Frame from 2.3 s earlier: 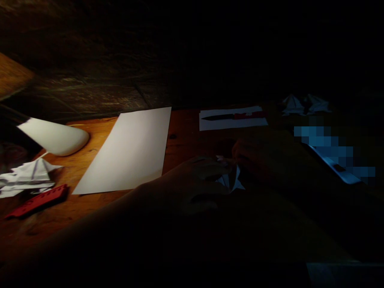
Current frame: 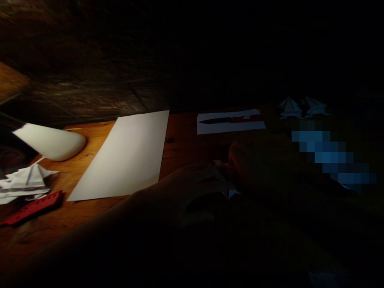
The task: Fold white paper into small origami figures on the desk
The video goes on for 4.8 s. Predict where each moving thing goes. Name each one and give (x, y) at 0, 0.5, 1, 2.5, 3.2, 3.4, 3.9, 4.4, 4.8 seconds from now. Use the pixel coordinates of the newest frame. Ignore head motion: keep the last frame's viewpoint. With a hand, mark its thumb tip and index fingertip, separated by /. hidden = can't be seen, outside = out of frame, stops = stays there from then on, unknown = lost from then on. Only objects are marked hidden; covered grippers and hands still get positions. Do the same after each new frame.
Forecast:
small white origami figure: (230, 187) (227, 184) (226, 182) (228, 181) (227, 180) (227, 181) (227, 179) (227, 179) (229, 182)
left hand: (213, 219)/(233, 191) (215, 221)/(231, 195) (215, 224)/(233, 202) (214, 219)/(234, 193) (217, 222)/(235, 201) (216, 220)/(236, 201) (217, 222)/(238, 199) (216, 218)/(239, 193) (219, 220)/(242, 184)
right hand: (224, 163)/(230, 166) (223, 164)/(232, 167) (227, 164)/(233, 166) (233, 163)/(231, 160) (228, 174)/(223, 157) (227, 170)/(223, 156) (231, 168)/(222, 156) (234, 167)/(223, 154) (234, 163)/(223, 152)

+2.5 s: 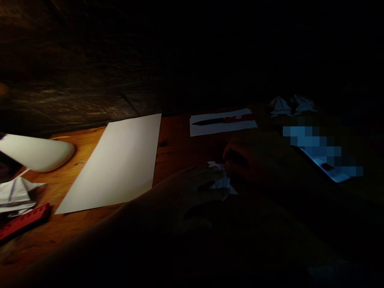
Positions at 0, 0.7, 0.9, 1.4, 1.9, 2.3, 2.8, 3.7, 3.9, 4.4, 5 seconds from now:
small white origami figure: (223, 182) (222, 182) (222, 182) (222, 181) (221, 180) (224, 183) (225, 186) (222, 193) (222, 194) (219, 194) (217, 195)
left hand: (210, 222)/(229, 194) (214, 225)/(231, 202) (212, 223)/(231, 202) (213, 225)/(233, 200) (212, 221)/(234, 194) (216, 222)/(237, 184) (213, 223)/(233, 182) (218, 229)/(231, 183) stops
right hand: (228, 164)/(225, 160) (222, 175)/(217, 159) (221, 171)/(216, 158) (225, 169)/(216, 157) (228, 168)/(217, 155) (228, 164)/(217, 153) (228, 164)/(218, 153) (223, 187)/(213, 157) (222, 188)/(211, 158) (223, 192)/(208, 157) (224, 198)/(208, 158)

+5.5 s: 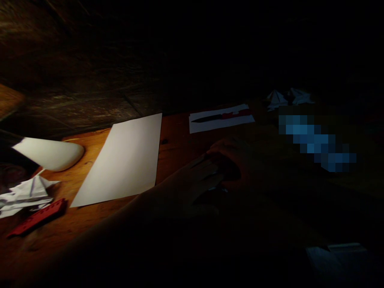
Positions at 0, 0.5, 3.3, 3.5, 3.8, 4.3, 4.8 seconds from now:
small white origami figure: (218, 188) (214, 188) (213, 178) (213, 178) (212, 178) stops
left hand: (219, 216)/(229, 175) (219, 215)/(227, 177) (196, 190)/(218, 193) (202, 195)/(213, 188) (203, 197)/(210, 183) (194, 177)/(209, 174) (208, 187)/(215, 176)
right hand: (218, 183)/(208, 155) (221, 186)/(205, 154) (232, 195)/(219, 182) (233, 195)/(220, 182) (232, 192)/(220, 180) (223, 184)/(214, 173) (224, 174)/(217, 170)

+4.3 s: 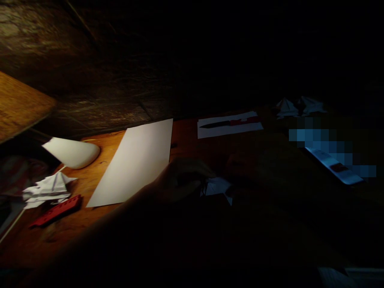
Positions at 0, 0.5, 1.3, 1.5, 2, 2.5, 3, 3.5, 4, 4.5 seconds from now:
small white origami figure: (218, 186) (217, 187) (220, 191) (220, 190) (222, 191) (222, 190) (222, 190) (222, 192) (220, 194) (219, 195)
left hand: (201, 182)/(216, 180) (215, 193)/(222, 183) (219, 194)/(225, 183) (219, 195)/(225, 184) (220, 195)/(224, 184) (219, 195)/(225, 185) (221, 196)/(225, 185) (222, 196)/(224, 187) stops
right hand: (230, 190)/(221, 179) (231, 181)/(224, 177) (226, 184)/(223, 181) (226, 184)/(222, 183) (226, 185)/(220, 184) (226, 185)/(221, 183) (226, 178)/(224, 178) (228, 185)/(222, 182) (223, 190)/(225, 183) (221, 191)/(225, 184)

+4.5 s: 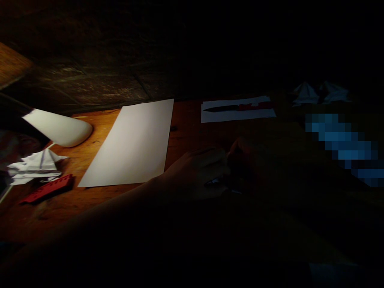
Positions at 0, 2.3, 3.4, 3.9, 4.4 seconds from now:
small white origami figure: (221, 184) (231, 190) (233, 190) (227, 183) (224, 180)
right hand: (223, 180)/(228, 173) (225, 185)/(227, 174) (230, 186)/(226, 175) (229, 187)/(225, 170) unknown

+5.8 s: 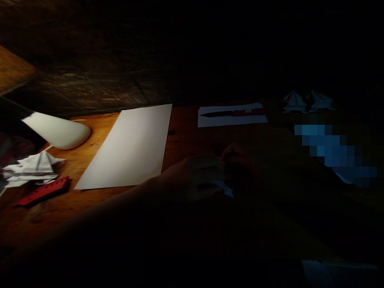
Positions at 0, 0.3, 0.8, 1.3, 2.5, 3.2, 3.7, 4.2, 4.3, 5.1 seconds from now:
left hand: (220, 188)/(227, 183) (220, 188)/(225, 183) (221, 188)/(225, 184) (221, 188)/(224, 184) (221, 187)/(224, 184) (221, 188)/(224, 181) (221, 188)/(224, 183) (221, 187)/(227, 188) (220, 186)/(224, 188) (221, 178)/(217, 176)
right hand: (226, 177)/(223, 174) (227, 175)/(224, 174) (229, 174)/(227, 174) (227, 182)/(226, 177) (224, 181)/(223, 176) (231, 168)/(224, 161) (230, 169)/(225, 170) (227, 172)/(221, 163) (229, 168)/(227, 164) (227, 166)/(220, 163)

